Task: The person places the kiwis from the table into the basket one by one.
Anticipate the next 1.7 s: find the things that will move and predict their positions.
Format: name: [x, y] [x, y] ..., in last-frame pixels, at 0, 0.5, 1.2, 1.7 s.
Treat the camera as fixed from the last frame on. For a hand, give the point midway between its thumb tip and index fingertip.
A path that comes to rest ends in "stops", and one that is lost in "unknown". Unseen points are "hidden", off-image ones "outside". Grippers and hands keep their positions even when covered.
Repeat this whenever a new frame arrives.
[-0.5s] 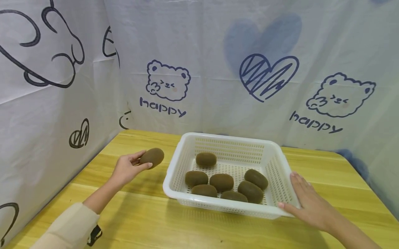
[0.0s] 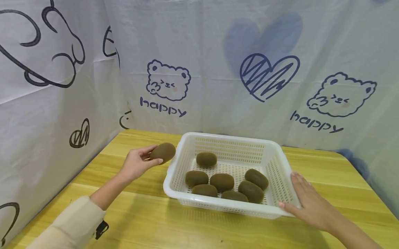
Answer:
brown kiwi: [163, 153] [188, 160] [211, 161] [210, 166]
left hand: [160, 151] [184, 157] [208, 158] [210, 162]

